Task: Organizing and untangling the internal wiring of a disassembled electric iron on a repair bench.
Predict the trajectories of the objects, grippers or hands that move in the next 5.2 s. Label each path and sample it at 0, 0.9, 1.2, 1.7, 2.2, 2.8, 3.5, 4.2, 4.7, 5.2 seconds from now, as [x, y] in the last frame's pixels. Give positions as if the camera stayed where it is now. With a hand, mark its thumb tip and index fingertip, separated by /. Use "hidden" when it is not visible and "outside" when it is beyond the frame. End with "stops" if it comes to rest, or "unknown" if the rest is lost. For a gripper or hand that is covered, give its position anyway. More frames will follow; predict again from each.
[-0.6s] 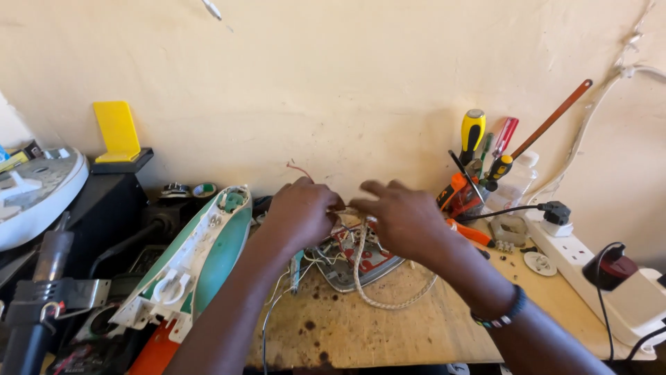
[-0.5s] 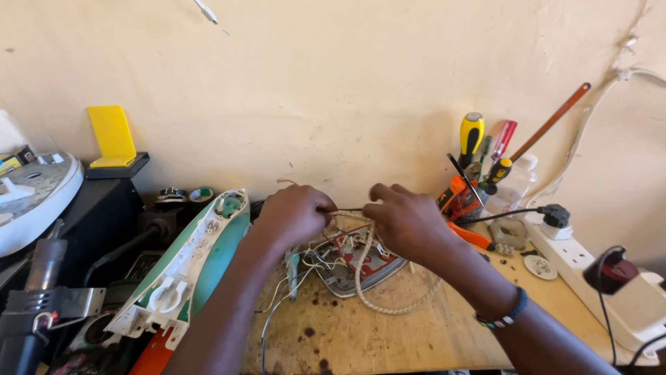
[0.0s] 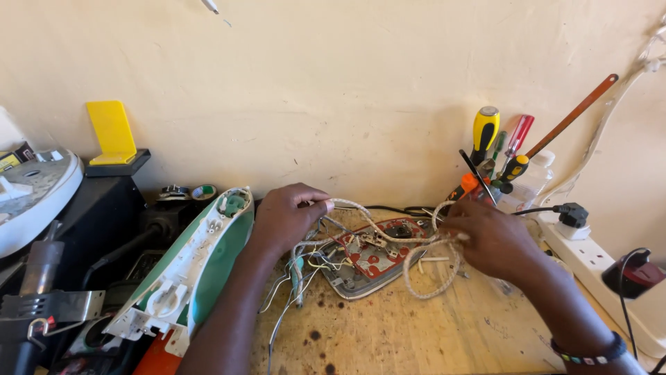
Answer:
braided power cord with white plug: [401, 240] [381, 226] [381, 226] [378, 231] [375, 237] [375, 233] [376, 238] [368, 253] stops
thin red wire: hidden hidden [310, 197] [301, 186] [300, 185] [312, 168] [310, 202] [320, 197] [327, 194] [336, 189]
left hand: [328, 207]/[331, 198] [317, 193]/[318, 181] [308, 188]/[316, 177] [313, 229]/[315, 223] [318, 245]/[315, 237] [311, 251]/[316, 236] [303, 207]/[311, 202] [297, 194]/[300, 184] [311, 211]/[308, 198] [303, 211]/[302, 190]
right hand: [458, 241]/[443, 233] [467, 276]/[461, 231] [450, 272]/[453, 231] [427, 239]/[427, 220] [311, 201]/[308, 192] [324, 202]/[319, 196] [307, 194]/[286, 193] [309, 225]/[307, 220] [339, 221]/[337, 212] [347, 214]/[343, 210]

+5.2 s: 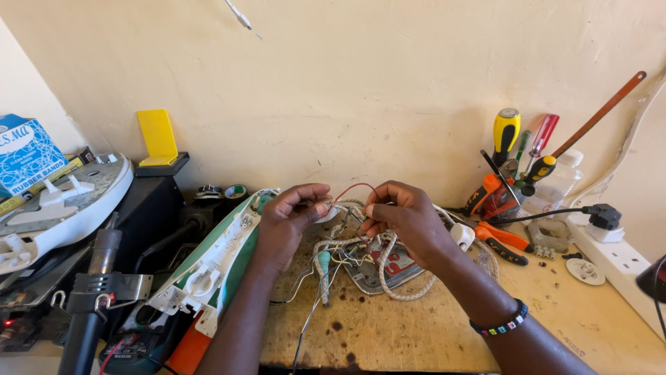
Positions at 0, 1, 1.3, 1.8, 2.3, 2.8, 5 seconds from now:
braided power cord with white plug: [389, 245] [388, 246] [389, 244] [394, 230] [394, 230] [394, 230] [456, 185]
thin red wire: [358, 185] [341, 173] [324, 183] [328, 185] [328, 185] [328, 185] hidden
left hand: [327, 207]/[326, 187] [342, 240]/[347, 223] [327, 238]/[342, 217] [315, 211]/[328, 199] [311, 195]/[323, 202] [294, 196]/[300, 181] [346, 162]/[349, 167]
right hand: [368, 210]/[365, 207] [355, 206]/[346, 206] [344, 208]/[337, 207] [375, 202]/[366, 195] [455, 184]/[449, 179] [454, 200]/[444, 192] outside

